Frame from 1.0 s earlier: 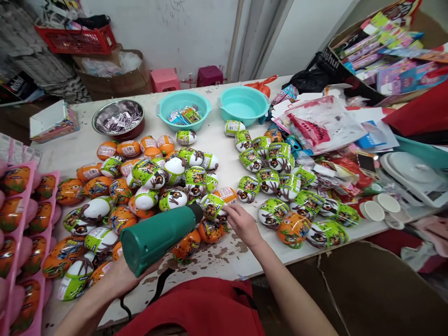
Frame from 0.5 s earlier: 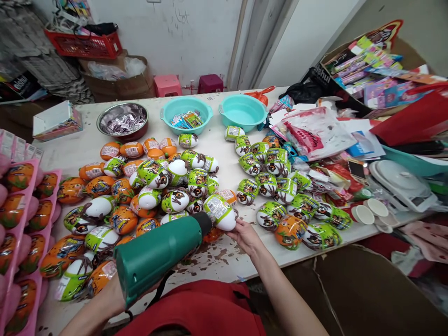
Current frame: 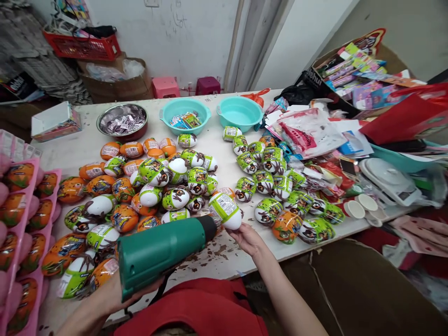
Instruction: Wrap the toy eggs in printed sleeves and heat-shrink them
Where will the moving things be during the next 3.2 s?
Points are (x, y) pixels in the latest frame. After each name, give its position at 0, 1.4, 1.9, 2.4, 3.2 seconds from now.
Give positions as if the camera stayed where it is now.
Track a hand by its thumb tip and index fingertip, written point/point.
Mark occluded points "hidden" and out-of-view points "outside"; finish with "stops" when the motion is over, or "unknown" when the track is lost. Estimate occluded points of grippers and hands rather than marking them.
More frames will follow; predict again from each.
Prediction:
green heat gun: (164, 248) (160, 225) (164, 221) (160, 229) (153, 242)
white egg in green sleeve: (225, 210) (215, 206) (215, 206) hidden hidden
white egg in green sleeve: (245, 189) (245, 189) (247, 187) (229, 204) (229, 212)
left hand: (160, 279)/(165, 269) (168, 246)/(170, 248) (174, 238)/(171, 235) unknown
right hand: (230, 222)/(230, 220) (234, 206)/(237, 198) (258, 196)/(260, 192) (248, 207)/(245, 199) (226, 229)/(228, 222)

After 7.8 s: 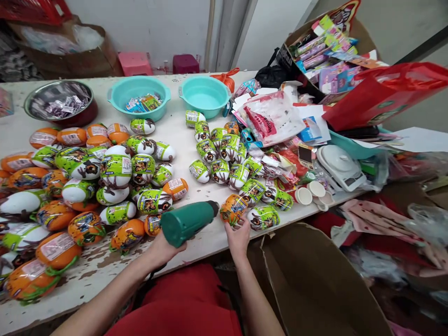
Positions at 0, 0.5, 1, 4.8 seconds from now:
green heat gun: (188, 221) (168, 238) (134, 251) (123, 219)
orange egg in printed sleeve: (234, 209) (230, 211) (208, 208) (158, 128)
white egg in green sleeve: (263, 217) (263, 217) (263, 217) (195, 208)
left hand: (186, 243)/(184, 239) (168, 265)/(161, 263) (134, 280)/(134, 273) (128, 254)/(130, 252)
right hand: (229, 222)/(239, 215) (237, 223)/(239, 219) (214, 220)/(215, 218) (207, 206)/(207, 197)

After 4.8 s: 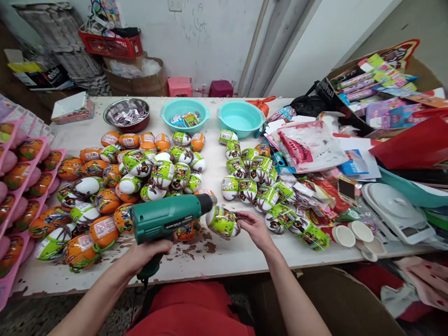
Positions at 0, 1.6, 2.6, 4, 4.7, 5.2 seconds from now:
green heat gun: (168, 216) hidden (141, 213) hidden hidden (161, 191)
white egg in green sleeve: (266, 199) (226, 186) (215, 205) (205, 182) (205, 182) hidden
white egg in green sleeve: (248, 190) (248, 190) (248, 190) (243, 187) (228, 190) (231, 192)
right hand: (237, 221)/(237, 213) (236, 190)/(236, 187) (226, 196)/(225, 191) (259, 194)/(259, 188) (239, 196)/(239, 191) (242, 189)/(243, 185)

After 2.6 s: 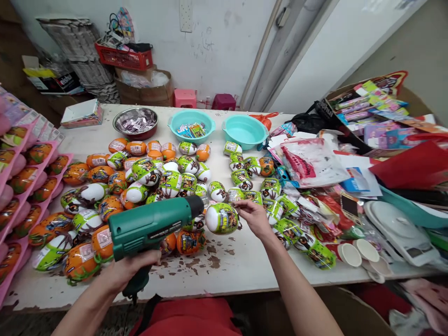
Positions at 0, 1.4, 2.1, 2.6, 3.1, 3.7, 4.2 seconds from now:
green heat gun: (153, 225) hidden hidden (172, 202) (183, 200) (195, 198) hidden
white egg in green sleeve: (223, 217) (211, 193) (211, 193) hidden hidden hidden hidden
white egg in green sleeve: (252, 199) (251, 200) (236, 202) (239, 204) (226, 184) hidden hidden
white egg in green sleeve: (242, 180) (242, 180) (242, 180) (242, 180) (242, 180) (245, 178) (233, 188)
right hand: (236, 209)/(234, 204) (267, 208)/(266, 202) (247, 210)/(247, 205) (251, 203)/(251, 199) (235, 192)/(237, 187) (254, 182)/(255, 179) (251, 185)/(246, 179)

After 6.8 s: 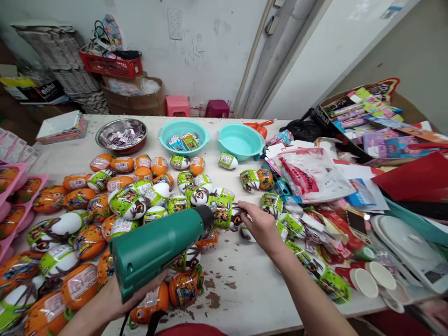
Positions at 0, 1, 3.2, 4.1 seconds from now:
green heat gun: (159, 245) (157, 228) (196, 214) (169, 222)
white egg in green sleeve: (228, 161) (228, 161) (228, 161) (214, 192)
left hand: (160, 273)/(159, 268) (165, 253)/(169, 248) (203, 225)/(201, 223) (173, 239)/(172, 237)
right hand: (245, 212)/(237, 205) (232, 212)/(233, 207) (239, 197)/(236, 191) (233, 197)/(228, 197)

